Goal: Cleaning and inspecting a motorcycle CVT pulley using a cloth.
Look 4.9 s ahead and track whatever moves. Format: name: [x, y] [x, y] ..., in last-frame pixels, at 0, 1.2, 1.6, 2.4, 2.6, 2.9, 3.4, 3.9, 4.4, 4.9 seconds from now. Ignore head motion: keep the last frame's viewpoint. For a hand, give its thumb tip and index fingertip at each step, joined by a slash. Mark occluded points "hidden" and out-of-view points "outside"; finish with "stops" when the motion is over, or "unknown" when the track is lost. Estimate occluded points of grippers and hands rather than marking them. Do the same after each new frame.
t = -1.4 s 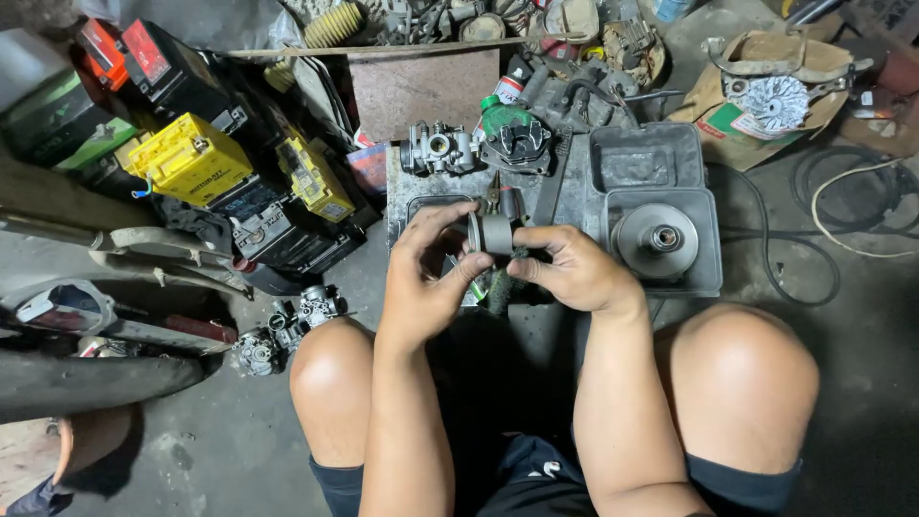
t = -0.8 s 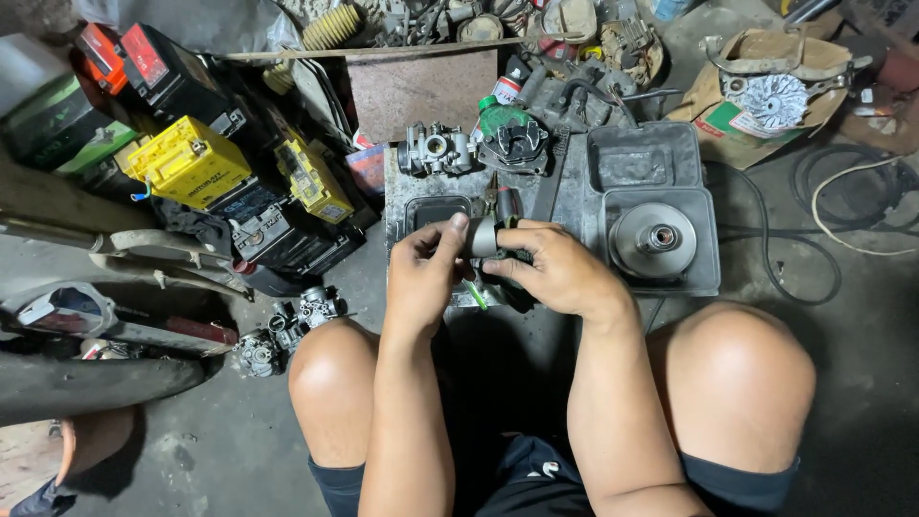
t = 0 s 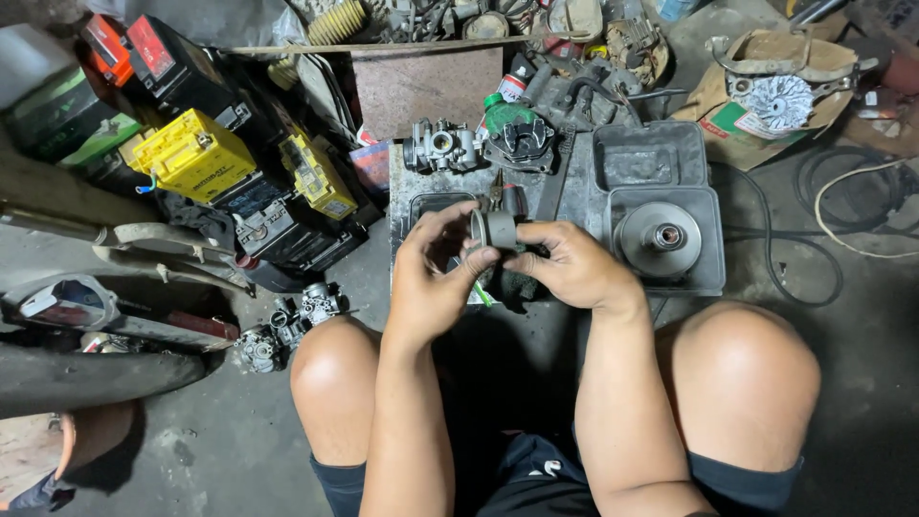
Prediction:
left hand: [499, 251]/[476, 206] [508, 255]/[482, 199] [481, 225]/[478, 219] [502, 248]/[475, 191] [492, 236]/[475, 207] [479, 223]/[477, 219] [476, 213]/[481, 217] [512, 245]/[477, 197] [464, 215]/[477, 238] [504, 245]/[477, 194]
right hand: [500, 259]/[484, 248] [510, 247]/[494, 235] [504, 254]/[493, 247] [509, 238]/[497, 233] [504, 247]/[488, 231] [500, 248]/[483, 233] [502, 238]/[489, 237] [512, 239]/[497, 231] [494, 246]/[485, 243] [506, 238]/[494, 236]

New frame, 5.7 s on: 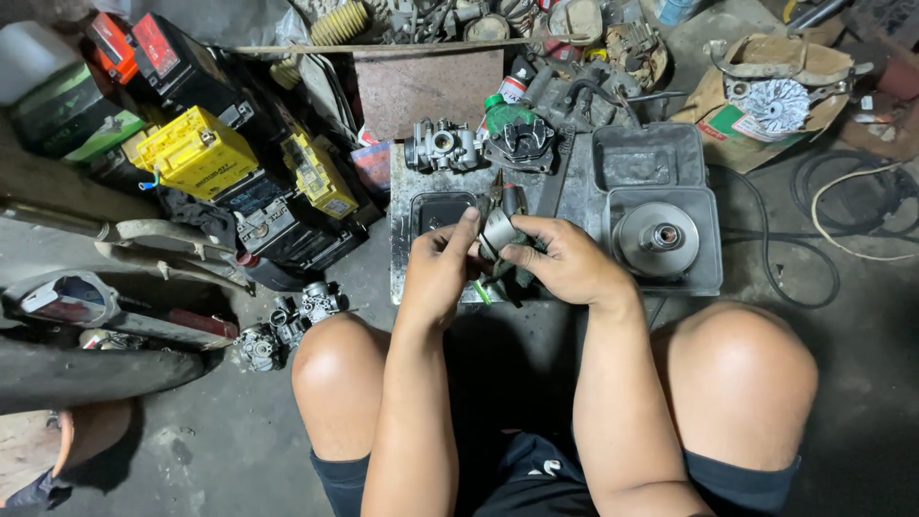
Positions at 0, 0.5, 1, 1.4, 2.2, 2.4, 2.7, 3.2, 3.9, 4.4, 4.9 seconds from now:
flanged metal sleeve: [497, 233] [493, 217] [501, 228] [502, 211] [497, 214] [497, 213] [504, 225] [496, 206] [494, 209] [490, 217] [500, 217]
dark green cloth: [517, 276] [519, 269] [520, 273] [522, 265] [521, 264] [521, 265] [521, 268] [514, 252] [504, 251] [510, 260] [511, 260]
left hand: [472, 214]/[487, 245] [513, 241]/[480, 200] [477, 213]/[493, 228] [516, 232]/[480, 192] [503, 227]/[482, 206] [501, 220]/[481, 203] [486, 215]/[488, 222] [493, 214]/[472, 194] [495, 221]/[475, 200] [463, 196]/[470, 244] [484, 204]/[485, 210]
right hand: [504, 252]/[490, 238] [508, 240]/[496, 224] [498, 249]/[500, 242] [496, 231]/[498, 229] [498, 238]/[504, 234] [493, 237]/[502, 234] [497, 247]/[503, 243] [496, 229]/[508, 224] [492, 233]/[491, 225] [492, 240]/[491, 230] [493, 239]/[499, 228]

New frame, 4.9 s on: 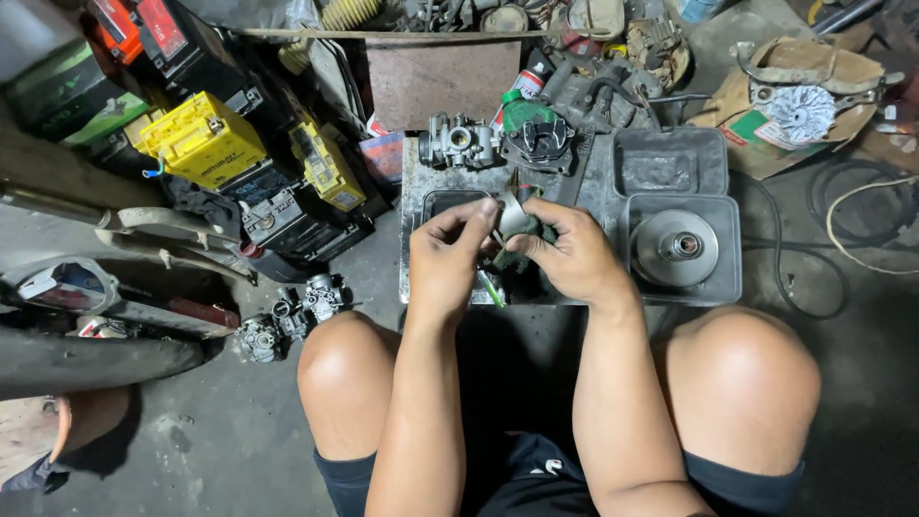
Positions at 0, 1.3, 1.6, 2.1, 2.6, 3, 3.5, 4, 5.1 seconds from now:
left hand: [495, 204]/[494, 209] [496, 208]/[495, 206] [508, 210]/[494, 203] [513, 218]/[485, 194] [478, 201]/[491, 237] [511, 214]/[486, 193] [500, 217]/[488, 200] [476, 201]/[485, 244] [486, 201]/[495, 215]

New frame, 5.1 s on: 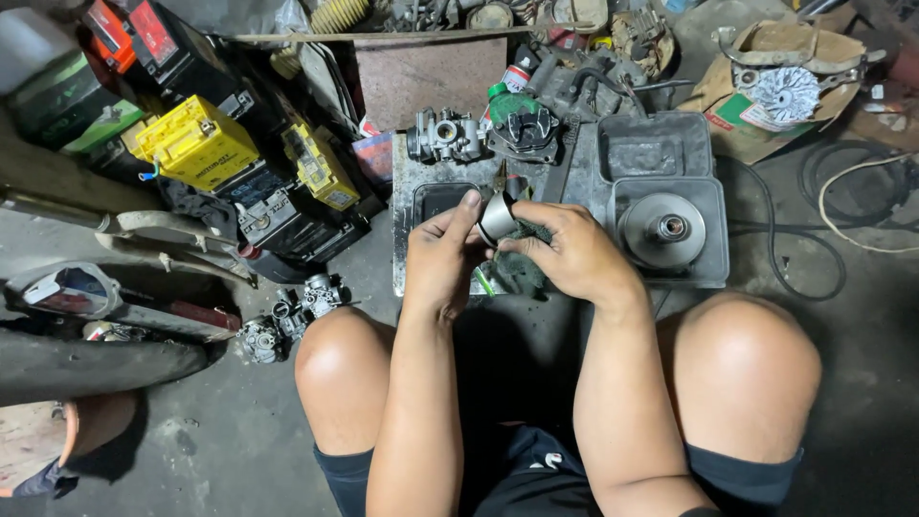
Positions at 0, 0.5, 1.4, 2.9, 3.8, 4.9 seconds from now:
flanged metal sleeve: [497, 218] [477, 203] [494, 214] [546, 221] [491, 200] [483, 218]
dark green cloth: [523, 263] [533, 213] [549, 198] [530, 207] [528, 213] [516, 213]
left hand: [478, 195]/[488, 210] [429, 192]/[465, 189] [458, 198]/[474, 178] [527, 240]/[509, 241] [506, 216]/[479, 178] [522, 235]/[485, 193]
right hand: [505, 240]/[499, 224] [526, 193]/[528, 166] [552, 174]/[569, 161] [542, 201]/[549, 194] [508, 212]/[515, 183] [516, 241]/[511, 208]

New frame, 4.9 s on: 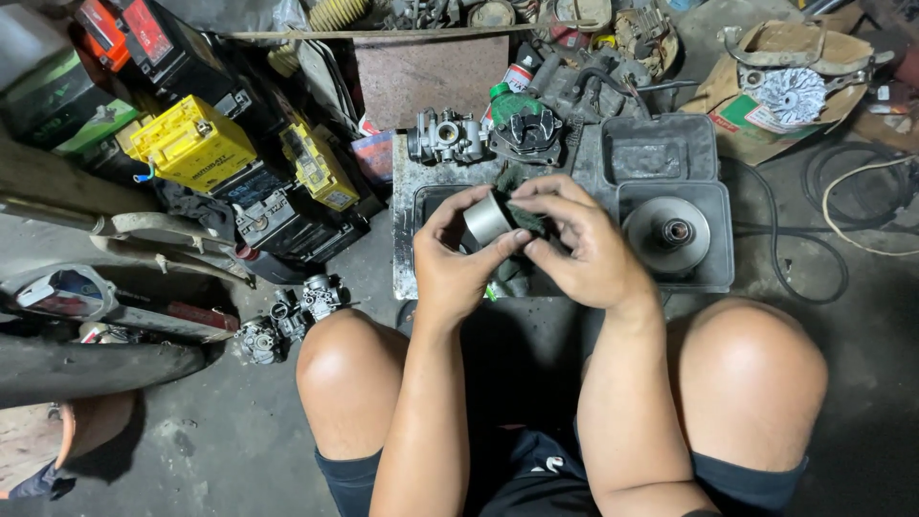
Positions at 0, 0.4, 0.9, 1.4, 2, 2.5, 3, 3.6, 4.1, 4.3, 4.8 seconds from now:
flanged metal sleeve: [487, 220] [497, 231] [493, 232] [485, 228] [498, 234] [470, 222] [470, 230] [484, 241] [502, 249] [507, 254] [509, 258]
dark green cloth: [521, 215] [530, 222] [525, 243] [519, 233] [529, 240] [545, 231] [518, 247] [533, 252] stops
left hand: [526, 237]/[488, 194] [535, 251]/[500, 215] [521, 240]/[505, 232] [519, 237]/[503, 223] [532, 258]/[504, 218] [515, 239]/[477, 193] [489, 259]/[466, 192] [483, 275]/[492, 204] [494, 282]/[519, 218] [499, 292]/[532, 227] [497, 291]/[533, 230]
right hand: [521, 243]/[515, 209] [535, 263]/[515, 241] [544, 250]/[522, 248] [544, 244]/[507, 237] [536, 258]/[509, 248] [558, 218]/[544, 195] [537, 240]/[537, 220] [551, 210]/[533, 187] [543, 249]/[540, 255] [537, 267]/[542, 266] [555, 229]/[544, 209]

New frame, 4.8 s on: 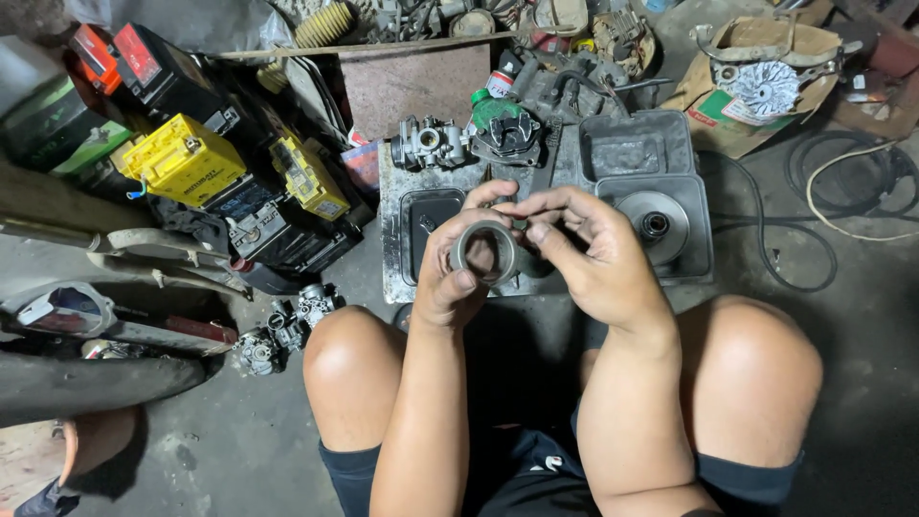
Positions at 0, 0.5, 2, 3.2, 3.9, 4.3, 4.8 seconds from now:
flanged metal sleeve: [484, 253] [492, 248] [540, 175] [485, 194] [524, 194] [606, 199] [680, 217]
left hand: [472, 285]/[508, 225] [481, 267]/[515, 228] [414, 194]/[456, 188] [464, 206]/[457, 170] [465, 197]/[463, 179] [463, 198]/[461, 189] [478, 197]/[476, 188]
right hand: [529, 223]/[518, 204] [479, 320]/[476, 217] [548, 205]/[530, 174] [529, 184]/[529, 149] [548, 177]/[529, 163] [591, 209]/[605, 179] [668, 218]/[686, 198]

